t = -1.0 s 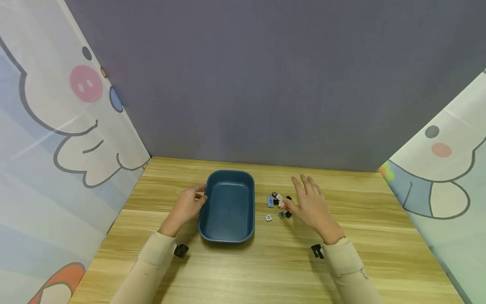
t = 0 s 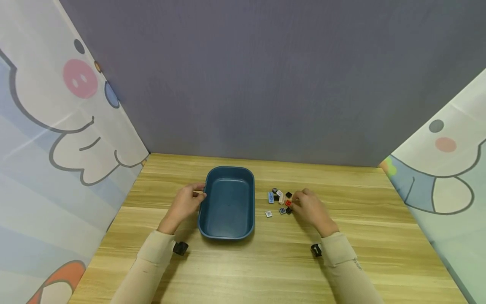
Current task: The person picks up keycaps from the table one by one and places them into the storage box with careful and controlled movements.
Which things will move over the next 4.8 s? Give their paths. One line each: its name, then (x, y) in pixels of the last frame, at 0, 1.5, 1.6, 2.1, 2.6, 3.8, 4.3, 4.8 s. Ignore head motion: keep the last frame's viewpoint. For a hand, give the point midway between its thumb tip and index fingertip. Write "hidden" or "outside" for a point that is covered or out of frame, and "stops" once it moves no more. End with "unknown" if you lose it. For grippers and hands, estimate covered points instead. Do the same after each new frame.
red keycap: (288, 203) (284, 193) (281, 191) (262, 183) (239, 186) (242, 205) stops
right hand: (294, 206) (287, 198) (284, 196) (265, 188) (241, 191) (263, 189) (272, 194) (272, 199)

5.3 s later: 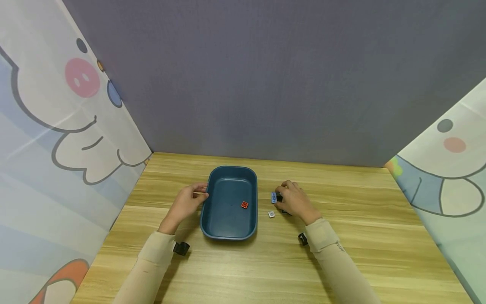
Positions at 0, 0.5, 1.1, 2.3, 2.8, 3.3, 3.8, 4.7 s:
long light blue keycap: (273, 198) (272, 194) (254, 187) (233, 206) stops
right hand: (275, 201) (274, 197) (255, 190) (235, 189) (259, 187) (282, 188) (298, 195) (296, 200)

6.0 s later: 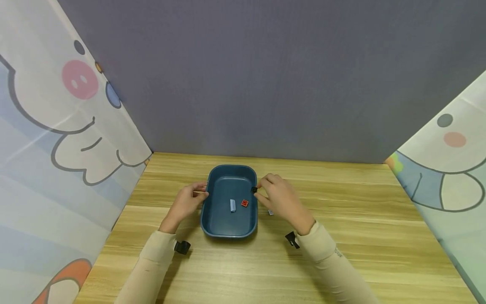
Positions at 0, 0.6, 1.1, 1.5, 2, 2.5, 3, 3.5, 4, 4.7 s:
black keycap: (254, 190) (242, 221) stops
gray keycap: (284, 209) (284, 209) (284, 209) (284, 209) (284, 209) (284, 209) (282, 205) (269, 196) (250, 195) (247, 212)
right hand: (256, 195) (252, 195) (267, 192) (281, 199) (288, 212) (287, 212) (285, 210) (271, 200) (252, 198) (253, 195)

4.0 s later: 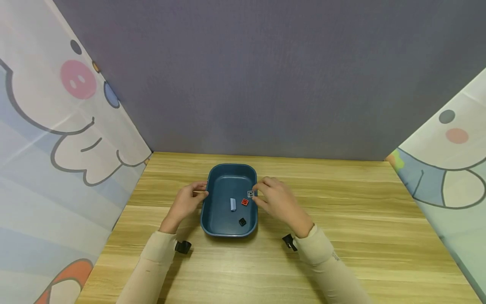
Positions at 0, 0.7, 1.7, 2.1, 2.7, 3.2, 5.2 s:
gray keycap: (250, 194) (248, 212) stops
long beige keycap: (285, 196) (285, 196) (285, 196) (285, 196) (284, 195) (280, 192) (240, 208)
right hand: (252, 197) (254, 194) (286, 193) (288, 199) (288, 200) (283, 196) (250, 190)

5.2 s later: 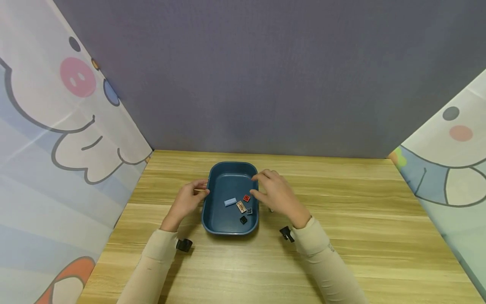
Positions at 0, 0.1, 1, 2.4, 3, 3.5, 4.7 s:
white keycap: (284, 188) (284, 188) (284, 188) (284, 188) (281, 183) (261, 188) (236, 219)
right hand: (251, 188) (255, 187) (286, 185) (286, 194) (283, 189) (263, 193) (230, 205)

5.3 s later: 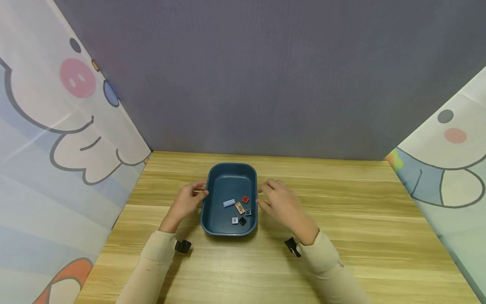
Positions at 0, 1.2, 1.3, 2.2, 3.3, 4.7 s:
black keycap: (291, 207) (291, 207) (291, 207) (291, 206) (256, 194) (231, 213)
right hand: (257, 200) (296, 213) (296, 214) (295, 214) (258, 199) (247, 200)

